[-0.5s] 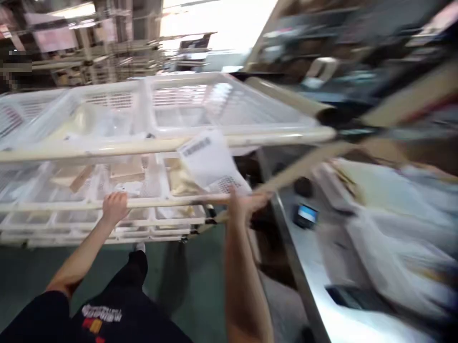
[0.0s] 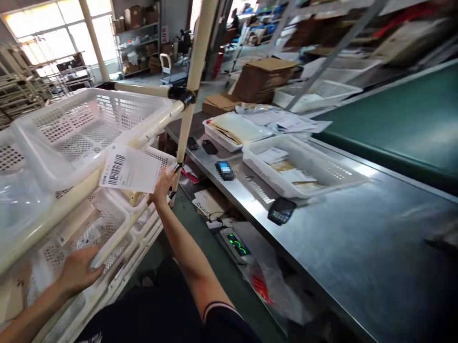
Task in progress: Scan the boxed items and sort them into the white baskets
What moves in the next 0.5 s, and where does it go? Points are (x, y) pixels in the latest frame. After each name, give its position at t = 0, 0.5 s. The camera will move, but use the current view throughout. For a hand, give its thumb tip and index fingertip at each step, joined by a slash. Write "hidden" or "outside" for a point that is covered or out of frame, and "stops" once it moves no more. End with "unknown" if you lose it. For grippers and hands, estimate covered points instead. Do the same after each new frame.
cream tube-frame cart with white baskets: (82, 200) (116, 186)
left hand: (99, 263)/(96, 264) (126, 234)/(122, 237)
right hand: (149, 180)/(160, 169) (146, 171)/(151, 161)

